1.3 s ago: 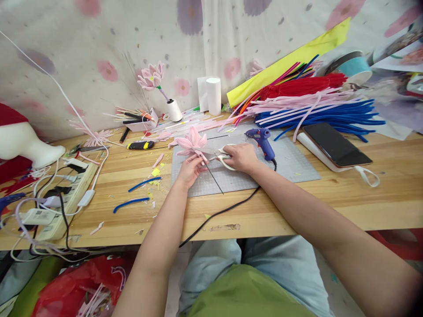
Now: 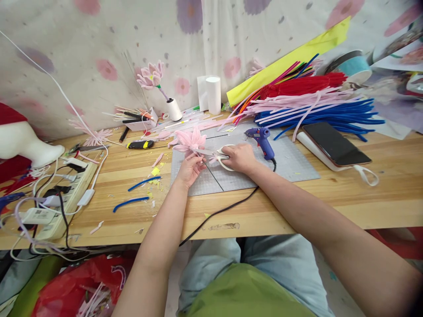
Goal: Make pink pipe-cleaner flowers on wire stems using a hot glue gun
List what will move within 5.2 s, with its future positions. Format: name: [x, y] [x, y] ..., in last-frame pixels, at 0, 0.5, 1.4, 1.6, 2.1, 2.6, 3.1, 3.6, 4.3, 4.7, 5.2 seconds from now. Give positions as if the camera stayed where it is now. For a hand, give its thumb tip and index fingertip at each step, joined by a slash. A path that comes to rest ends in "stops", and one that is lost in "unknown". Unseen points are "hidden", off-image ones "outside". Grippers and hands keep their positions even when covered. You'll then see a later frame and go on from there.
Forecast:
pink pipe-cleaner flower on wire stem: [192, 143] [185, 145] [181, 144] [177, 145] [192, 144] [193, 144] [189, 143] [185, 144] [187, 143] [191, 144] [192, 144]
left hand: [203, 158]/[203, 151] [201, 159]/[196, 154] [185, 146]/[188, 152] [183, 147]/[189, 150] [198, 152]/[201, 154] [198, 153]/[201, 154] [194, 149]/[197, 153] [189, 149]/[194, 152] [192, 150]/[196, 151] [197, 151]/[199, 154] [198, 153]/[200, 154]
right hand: [220, 158]/[225, 155] [224, 150]/[231, 149] [220, 157]/[225, 153] [219, 159]/[223, 154] [218, 158]/[222, 153] [218, 158]/[222, 154] [222, 153]/[227, 152] [221, 154]/[226, 151] [221, 158]/[224, 151] [221, 158]/[223, 151] [221, 159]/[224, 155]

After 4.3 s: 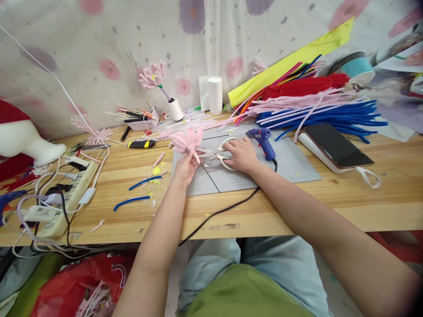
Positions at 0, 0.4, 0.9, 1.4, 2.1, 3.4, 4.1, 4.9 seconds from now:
pink pipe-cleaner flower on wire stem: [188, 143] [192, 144] [193, 144] [184, 140] [211, 130] [233, 127] [223, 128] [191, 136]
white-handled scissors: [217, 153] [219, 154] [217, 156] [226, 148] [237, 152] stops
left hand: [193, 150]/[197, 151] [198, 151]/[200, 153] [199, 153]/[201, 153] [191, 147]/[191, 151] [216, 142]/[215, 143] [189, 156]/[178, 151] [178, 152]/[173, 145] [195, 145]/[197, 145]
right hand: [222, 158]/[225, 151] [222, 158]/[224, 152] [221, 159]/[225, 156] [228, 153]/[235, 150] [215, 155]/[215, 157] [226, 148]/[226, 150] [218, 151]/[219, 154] [203, 154]/[207, 159]

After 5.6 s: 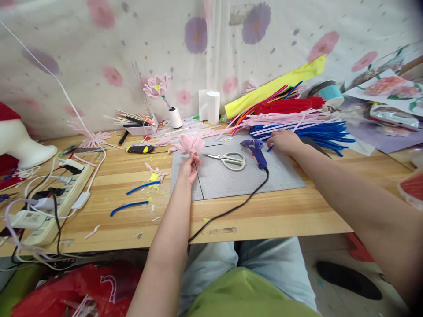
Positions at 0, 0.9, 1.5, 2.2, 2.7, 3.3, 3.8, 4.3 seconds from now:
pink pipe-cleaner flower on wire stem: [191, 146] [187, 149] [199, 148] [197, 147] [199, 146] [201, 145] [199, 146] [193, 144]
long blue pipe cleaner: hidden [257, 166] [200, 160] [200, 158] [202, 158] [205, 157] [203, 158] [225, 176]
left hand: [193, 154]/[196, 152] [196, 157]/[196, 156] [199, 157]/[201, 160] [197, 157]/[199, 157] [198, 158]/[202, 156] [206, 155]/[208, 158] [204, 156]/[205, 159] [196, 156]/[194, 156]
right hand: [263, 140]/[269, 145] [199, 155]/[196, 156] [203, 158]/[200, 159] [204, 156]/[202, 157] [206, 154]/[204, 157] [208, 152]/[207, 153] [205, 153]/[205, 153] [197, 155]/[199, 159]

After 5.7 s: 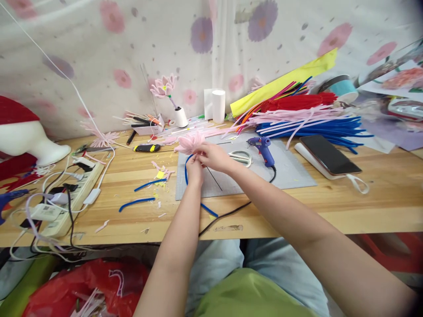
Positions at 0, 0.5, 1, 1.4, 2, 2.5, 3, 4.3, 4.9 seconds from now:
pink pipe-cleaner flower on wire stem: [192, 144] [195, 145] [200, 144] [202, 144] [208, 147] stops
blue hot glue gun: [263, 147] [263, 147] [260, 144] [260, 144] [261, 141] [254, 145] [246, 149] [237, 152] [280, 136]
long blue pipe cleaner: [187, 176] [189, 177] [191, 177] [191, 177] [194, 175] [205, 213] [192, 178] stops
left hand: [201, 153]/[203, 153] [208, 154]/[208, 153] [214, 157]/[213, 157] [213, 157]/[214, 157] [216, 161]/[216, 160] [208, 154]/[214, 154] [214, 157]/[213, 160] [219, 161]/[218, 158] [212, 159]/[215, 157]
right hand: [199, 155]/[193, 155] [243, 166]/[244, 169] [253, 153]/[263, 149] [252, 154]/[257, 152] [255, 149]/[258, 149] [247, 158]/[244, 156] [240, 159]/[239, 159] [229, 160]/[235, 163] [267, 139]/[266, 145]

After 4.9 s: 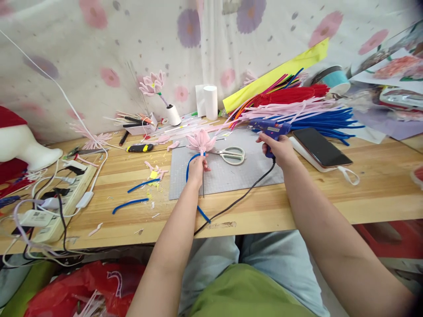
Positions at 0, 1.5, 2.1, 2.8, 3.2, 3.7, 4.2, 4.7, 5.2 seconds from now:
blue hot glue gun: [272, 131] [259, 141] stops
long blue pipe cleaner: [187, 175] [189, 174] [188, 174] [202, 213] [202, 213] [203, 211] [204, 213] [202, 212] [190, 176]
left hand: [205, 157]/[209, 155] [205, 154]/[207, 157] [205, 156]/[206, 157] [203, 154]/[205, 157] [202, 150]/[205, 154] [209, 150]/[210, 158] [207, 147]/[209, 157] [211, 150]/[212, 154] [204, 154]/[203, 155]
right hand: [259, 134]/[258, 141] [206, 159]/[206, 161] [206, 157]/[203, 157] [207, 160]/[201, 154] [208, 156]/[204, 152] [207, 151]/[208, 155] [205, 152]/[210, 155] [210, 144]/[210, 153] unknown

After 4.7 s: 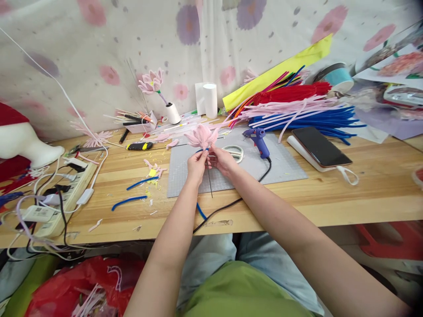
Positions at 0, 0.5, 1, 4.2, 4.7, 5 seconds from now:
long blue pipe cleaner: [200, 210] [188, 174] [182, 143] [208, 149] [200, 152] hidden

